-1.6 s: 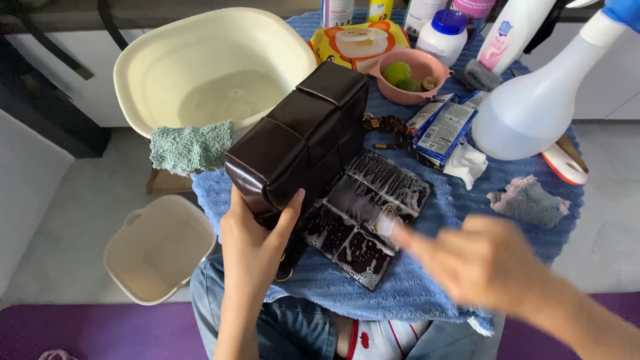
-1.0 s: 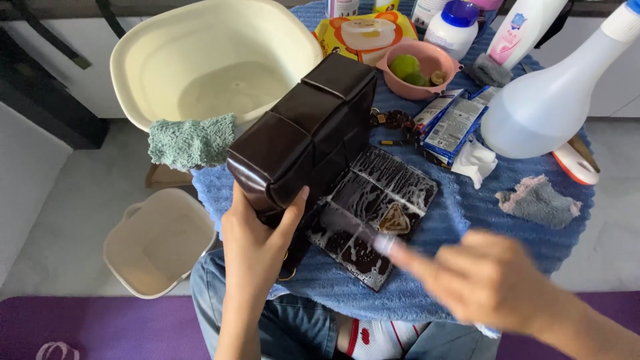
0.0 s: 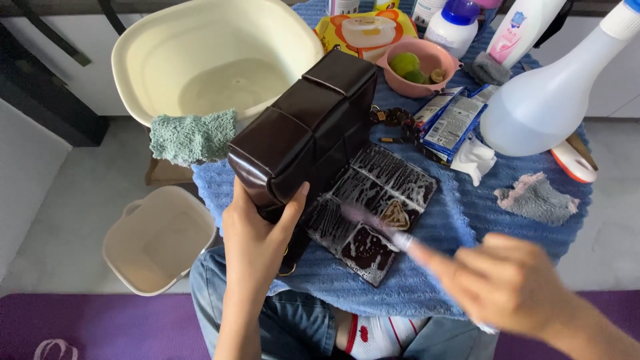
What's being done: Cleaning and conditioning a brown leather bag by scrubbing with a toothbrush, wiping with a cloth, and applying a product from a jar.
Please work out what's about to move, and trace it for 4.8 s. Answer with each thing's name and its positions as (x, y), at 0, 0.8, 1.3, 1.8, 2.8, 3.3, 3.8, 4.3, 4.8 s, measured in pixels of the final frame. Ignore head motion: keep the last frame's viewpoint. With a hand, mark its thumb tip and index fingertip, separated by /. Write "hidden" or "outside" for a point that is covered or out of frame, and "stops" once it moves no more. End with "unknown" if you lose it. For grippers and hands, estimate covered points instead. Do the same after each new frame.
dark brown woven leather bag: (316, 156) (315, 157) (313, 156) (308, 157) (301, 161) (298, 161) (302, 156) (310, 162) (315, 165)
purple toothbrush: (403, 241) (451, 227) (459, 239) (455, 212) (585, 117) (578, 125) (592, 138) stops
small grey cloth with pink edge: (537, 200) (537, 200) (537, 200) (537, 200) (537, 200) (537, 200) (537, 200) (569, 222) (537, 194)
left hand: (302, 194)/(275, 178) (300, 196)/(272, 176) (300, 196)/(274, 185) (298, 195)/(272, 184) (290, 199)/(262, 196) (290, 198)/(260, 200) (293, 196)/(260, 185) (296, 196)/(262, 180) (299, 198)/(271, 184)
right hand: (439, 263)/(417, 248) (497, 254)/(467, 238) (508, 266)/(475, 253) (492, 241)/(469, 224) (573, 109)/(572, 104) (568, 114)/(566, 109) (570, 195)/(571, 180) (574, 226)/(608, 238) (536, 172)/(544, 161)

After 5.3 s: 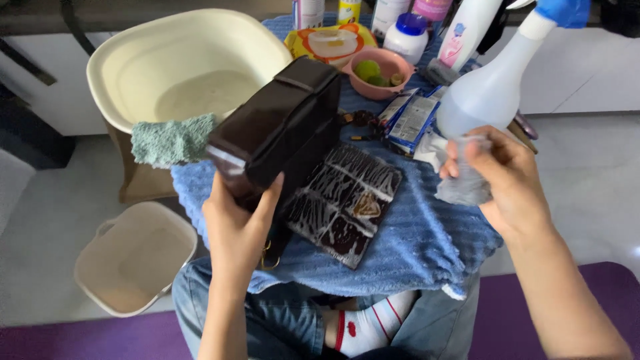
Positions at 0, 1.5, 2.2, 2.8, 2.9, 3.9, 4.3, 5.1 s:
dark brown woven leather bag: (288, 155) (295, 143) (294, 145) (294, 144) (292, 143) (297, 154) stops
small grey cloth with pink edge: (464, 174) (291, 222) (297, 192) (286, 202) (283, 206) (333, 159) (368, 129) (337, 154)
left hand: (277, 181)/(255, 177) (283, 173)/(258, 155) (281, 173)/(256, 153) (278, 175)/(255, 149) (277, 175)/(255, 149) (276, 181)/(252, 148) (277, 182)/(255, 156) (277, 179)/(257, 158)
right hand: (469, 149)/(468, 144) (307, 206)/(297, 227) (312, 184)/(295, 193) (299, 189)/(289, 204) (299, 192)/(292, 204) (339, 142)/(335, 158) (386, 121)/(379, 130) (341, 146)/(340, 162)

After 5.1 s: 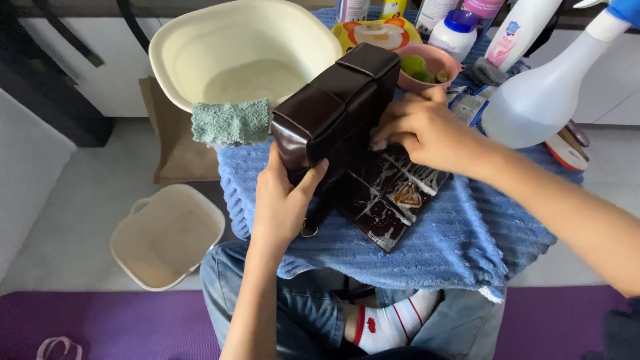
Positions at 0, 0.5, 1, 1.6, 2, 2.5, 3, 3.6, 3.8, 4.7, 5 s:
small grey cloth with pink edge: (380, 142) (365, 159) (349, 167) (347, 173) (366, 187) (339, 182) (388, 222) (371, 218) (369, 218) (400, 182) (415, 180)
right hand: (385, 134)/(383, 150) (383, 149)/(366, 162) (378, 152)/(358, 171) (365, 165)/(351, 173) (397, 177)/(373, 192) (364, 163)/(339, 187) (405, 215)/(385, 246) (392, 198)/(371, 227) (397, 192)/(366, 222) (418, 168)/(396, 196) (443, 176)/(410, 178)

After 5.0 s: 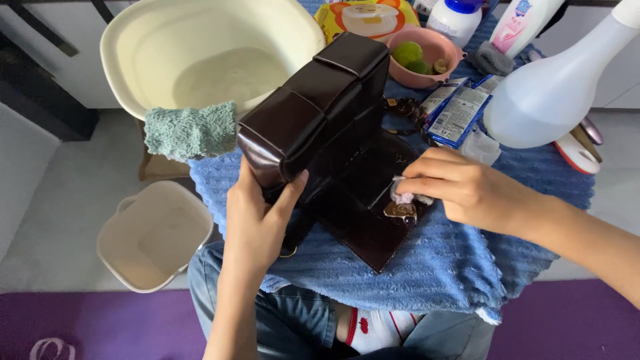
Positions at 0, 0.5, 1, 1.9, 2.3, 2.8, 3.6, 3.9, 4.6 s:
small grey cloth with pink edge: (406, 191) (388, 199) (405, 186) (409, 214) (435, 182) (394, 208) (389, 169) (409, 154) (403, 172)
left hand: (302, 178)/(284, 156) (301, 179)/(283, 160) (303, 176)/(278, 151) (301, 177)/(278, 150) (299, 180)/(283, 159) (301, 179)/(278, 153) (299, 178)/(270, 143) (300, 180)/(270, 143) (299, 183)/(281, 160)
right hand: (437, 186)/(399, 190) (409, 200)/(387, 199) (423, 160)/(399, 187) (413, 216)/(407, 230) (472, 172)/(441, 194) (426, 193)/(396, 232) (425, 145)/(394, 174) (438, 137)/(416, 157) (425, 177)/(402, 173)

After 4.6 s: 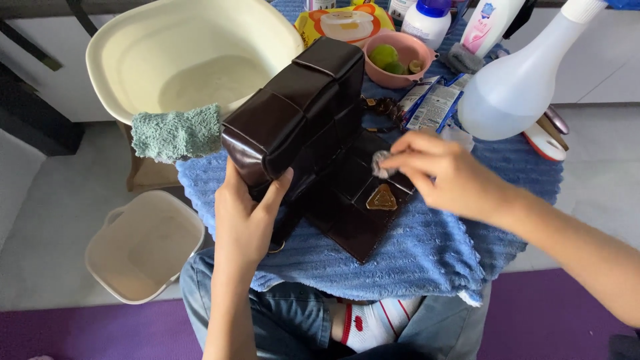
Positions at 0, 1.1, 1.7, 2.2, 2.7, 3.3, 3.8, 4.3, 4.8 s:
small grey cloth with pink edge: (384, 164) (412, 163) (363, 161) (378, 178) (411, 196) (313, 200) (354, 154) (381, 161) (411, 187)
left hand: (286, 176)/(268, 156) (289, 176)/(269, 157) (287, 173)/(261, 146) (286, 172)/(262, 147) (285, 175)/(268, 156) (287, 173)/(265, 150) (287, 173)/(262, 152) (286, 173)/(260, 146) (286, 177)/(263, 152)
right hand: (405, 168)/(383, 166) (425, 158)/(406, 139) (387, 174)/(380, 163) (402, 184)/(370, 180) (442, 211)/(409, 200) (360, 194)/(306, 215) (385, 152)/(354, 155) (413, 165)/(378, 166) (462, 184)/(428, 184)

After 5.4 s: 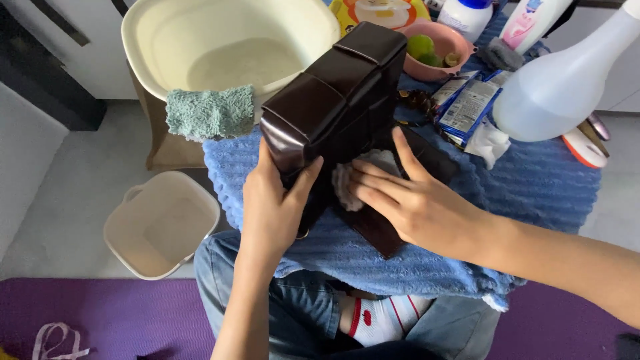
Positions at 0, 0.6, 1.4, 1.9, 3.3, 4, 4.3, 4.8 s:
small grey cloth with pink edge: (360, 180) (399, 185) (403, 242) (390, 193) (431, 193) (397, 207) (434, 214) (404, 155)
right hand: (389, 201)/(354, 187) (443, 171)/(410, 184) (446, 255)/(405, 260) (412, 181)/(389, 203) (459, 205)/(452, 194) (426, 215)/(406, 213) (467, 214)/(446, 222) (413, 193)/(401, 159)

